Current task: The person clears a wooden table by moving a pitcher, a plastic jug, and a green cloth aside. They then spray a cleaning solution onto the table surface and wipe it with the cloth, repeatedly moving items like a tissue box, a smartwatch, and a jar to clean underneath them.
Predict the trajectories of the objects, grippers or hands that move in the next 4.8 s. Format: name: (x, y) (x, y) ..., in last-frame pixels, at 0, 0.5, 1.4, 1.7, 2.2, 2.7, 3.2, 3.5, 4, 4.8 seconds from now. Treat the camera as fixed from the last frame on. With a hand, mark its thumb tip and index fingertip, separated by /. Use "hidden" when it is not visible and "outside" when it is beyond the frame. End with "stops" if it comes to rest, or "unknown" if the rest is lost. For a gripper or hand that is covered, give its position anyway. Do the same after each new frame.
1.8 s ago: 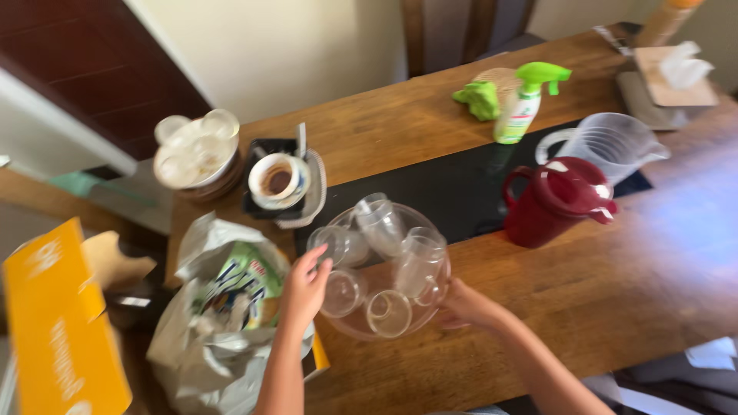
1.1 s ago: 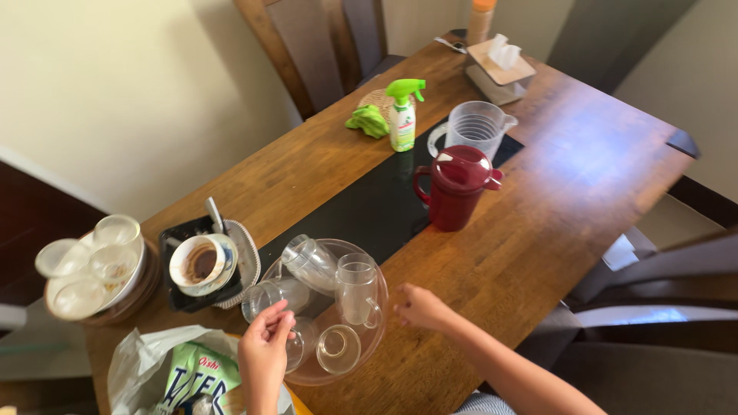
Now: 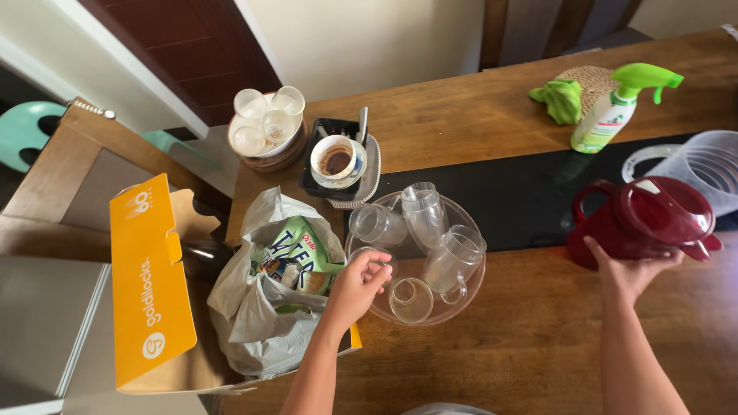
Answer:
dark red lidded pitcher: (640, 225) (585, 219) (423, 142) (404, 144) stops
clear plastic jug: (698, 171) (698, 171) (698, 171) (698, 171) (698, 171) (737, 180) (576, 177) (522, 164) (484, 121) (386, 81)
left hand: (390, 270)/(389, 260) (408, 259)/(408, 249) (371, 266)/(380, 259) (375, 260)/(383, 254) (421, 252)/(430, 246) (450, 266)/(462, 260) (446, 250)/(455, 246) (439, 242)/(444, 231) (457, 145)/(436, 126) (370, 91)/(371, 104)
right hand: (588, 243)/(675, 242) (545, 240)/(620, 223) (413, 175)/(443, 138) (400, 177)/(423, 138) (575, 214)/(595, 215) (665, 191)/outside (536, 208)/(604, 177) (492, 203)/(560, 158) (461, 175)/(529, 108) (453, 123)/(466, 91)

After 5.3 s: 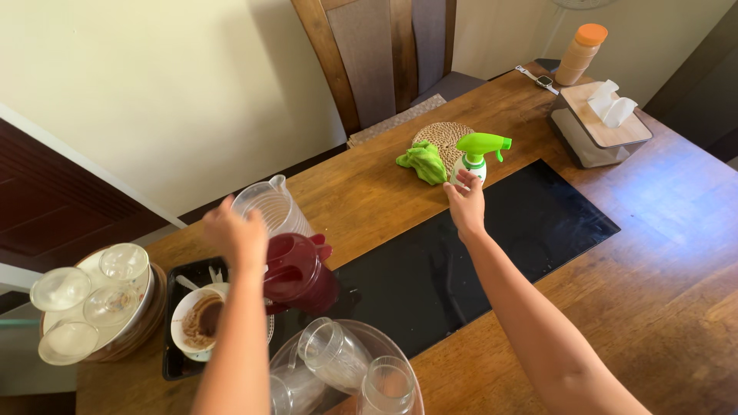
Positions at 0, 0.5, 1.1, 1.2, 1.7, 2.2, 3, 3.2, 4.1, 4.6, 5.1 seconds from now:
clear plastic jug: (271, 211) (256, 217) stops
green and white spray bottle: (473, 161) (448, 176) (370, 201) (362, 211) (352, 212) (335, 226) (349, 228) stops
green cloth: (423, 161) (423, 161) (423, 161) (423, 161) (406, 161) (436, 268) (516, 359) (528, 357) outside outside outside
left hand: (252, 212)/(232, 200) (431, 196)/(421, 178) (387, 200)/(369, 196) (380, 208)/(361, 204) (370, 211)/(344, 209) (353, 227)/(325, 227) (479, 325)/(478, 302) (524, 349)/(515, 320) outside outside outside
right hand: (446, 184)/(462, 170) (441, 188)/(474, 165) (383, 215)/(372, 186) (385, 206)/(385, 176) (402, 183)/(404, 173) (435, 221)/(436, 213) (484, 305)/(479, 290) (535, 348)/(542, 316) outside outside outside

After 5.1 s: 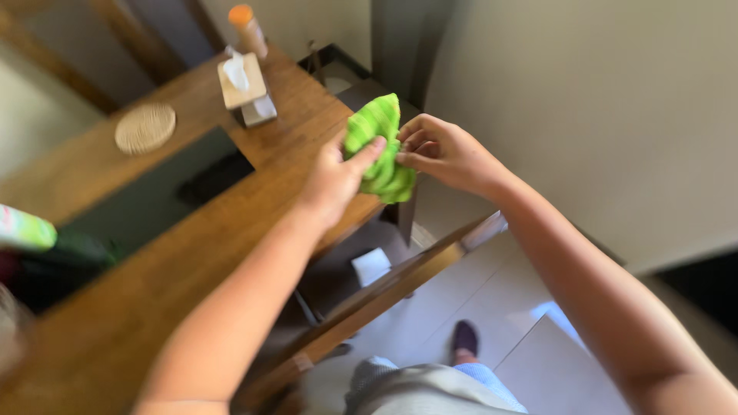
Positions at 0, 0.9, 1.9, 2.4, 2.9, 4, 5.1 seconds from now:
green cloth: (378, 148) (320, 109) (266, 120) (285, 105) (294, 63) (275, 102) (241, 76)
white tissue sheet: (371, 266) (357, 284) (325, 286) (323, 204) (315, 131) (275, 110) (258, 137)
left hand: (379, 144)/(385, 135) (319, 114)/(307, 116) (261, 149)/(254, 154) (281, 128)/(269, 132) (291, 90)/(281, 99) (307, 108)/(290, 116) (246, 109)/(242, 120)
right hand: (398, 161)/(398, 147) (353, 268)/(344, 263) (317, 245)/(306, 246) (305, 143)/(297, 145) (297, 78)/(286, 82) (239, 94)/(215, 78) (209, 102)/(209, 109)

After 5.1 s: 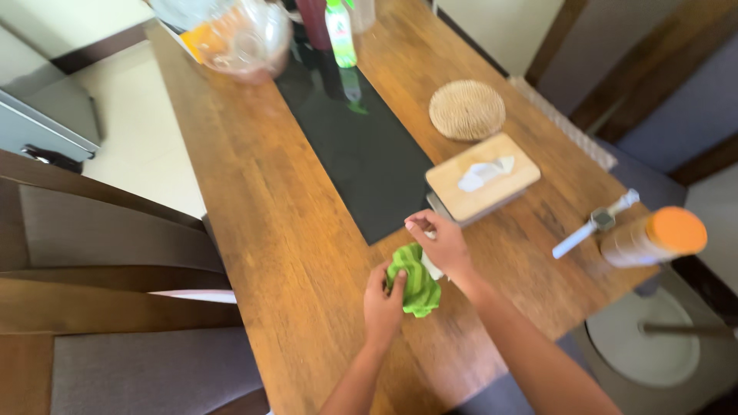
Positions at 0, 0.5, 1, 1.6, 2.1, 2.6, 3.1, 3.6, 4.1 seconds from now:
green and white spray bottle: (340, 32) (340, 32) (340, 32) (335, 3) (348, 49) (398, 232) (422, 266) (422, 266) (428, 273)
green cloth: (414, 280) (346, 199) (331, 136) (333, 124) (338, 130) (402, 311) (450, 338) (414, 351) (378, 299)
white tissue sheet: (432, 264) (358, 189) (337, 122) (339, 116) (343, 119) (418, 293) (456, 303) (462, 310) hidden
left hand: (402, 273)/(396, 263) (347, 184)/(336, 177) (324, 122)/(313, 122) (326, 115)/(318, 112) (329, 120)/(321, 116) (394, 281)/(379, 271) (441, 317)/(425, 308) (416, 327)/(397, 308) (380, 288)/(368, 275)
right hand: (409, 224)/(410, 221) (350, 160)/(348, 157) (333, 80)/(335, 71) outside (338, 50)/(337, 34) (412, 227)/(410, 217) (456, 273)/(462, 269) (457, 310)/(464, 298) (412, 294)/(447, 261)

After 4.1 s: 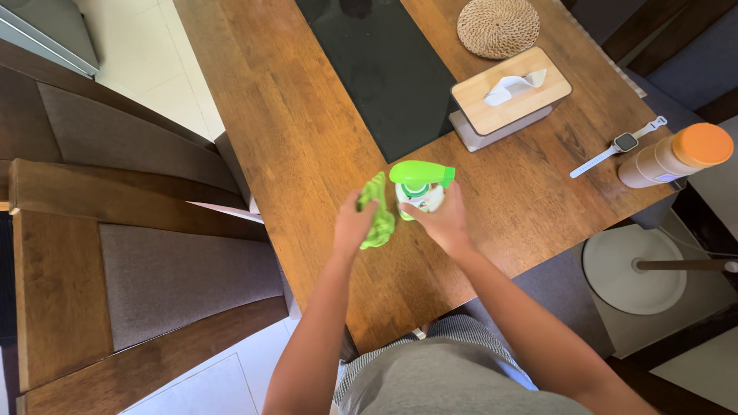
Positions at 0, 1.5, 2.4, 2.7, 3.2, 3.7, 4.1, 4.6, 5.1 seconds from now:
green and white spray bottle: (420, 190) (481, 202) (484, 184) (519, 177) (530, 168) (553, 179) stops
green cloth: (375, 212) (387, 182) stops
white tissue sheet: hidden (514, 202) (545, 180) (539, 181) (546, 174) (639, 150) (525, 190) (450, 236) (525, 261)
smartwatch with white strap: (624, 143) (624, 143) (624, 143) (614, 141) (599, 142) (694, 87) (524, 118) (321, 158) (294, 155)
left hand: (378, 201)/(367, 192) (517, 209)/(495, 172) (517, 199)/(506, 168) (554, 196)/(550, 167) (573, 186)/(566, 157) (537, 150)/(541, 137) (489, 131)/(504, 133) (304, 161)/(323, 166) (291, 163)/(283, 155)
right hand: (404, 206)/(437, 181) (519, 175)/(508, 179) (547, 179)/(561, 166) (546, 173)/(582, 152) (554, 164)/(562, 156) (648, 136)/(652, 114) (516, 174)/(508, 146) (430, 208)/(419, 205) (511, 222)/(510, 236)

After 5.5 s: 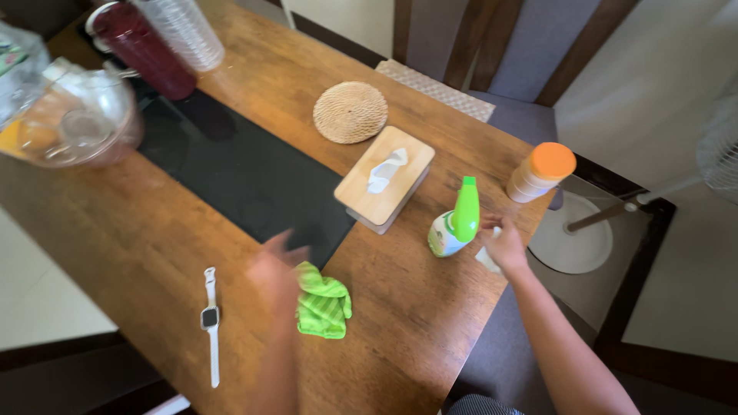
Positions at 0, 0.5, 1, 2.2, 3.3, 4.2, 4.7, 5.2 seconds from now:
green and white spray bottle: (455, 224) (455, 224) (455, 224) (455, 224) (455, 224) (437, 211) (367, 232) (265, 369)
white tissue sheet: (489, 256) (489, 274) (470, 269) (333, 221) (288, 267) (519, 204) (406, 238) (252, 270)
tissue box with wooden lid: (384, 179) (391, 175) (322, 188) (284, 176) (149, 287) stops
jar with orange lid: (540, 173) (540, 173) (540, 173) (540, 173) (540, 173) (554, 165) (406, 198) (208, 245)
left hand: (309, 249)/(281, 233) (391, 223)/(376, 189) (339, 231)/(322, 207) (306, 214)/(281, 185) (237, 243)/(214, 231) (460, 229)/(440, 205) (387, 257)/(357, 231) (274, 388)/(244, 385)
right hand: (481, 231)/(489, 219) (467, 256)/(480, 229) (445, 254)/(450, 234) (322, 204)/(319, 175) (272, 246)/(266, 240) (517, 170)/(565, 161) (387, 215)/(414, 186) (218, 262)/(227, 224)

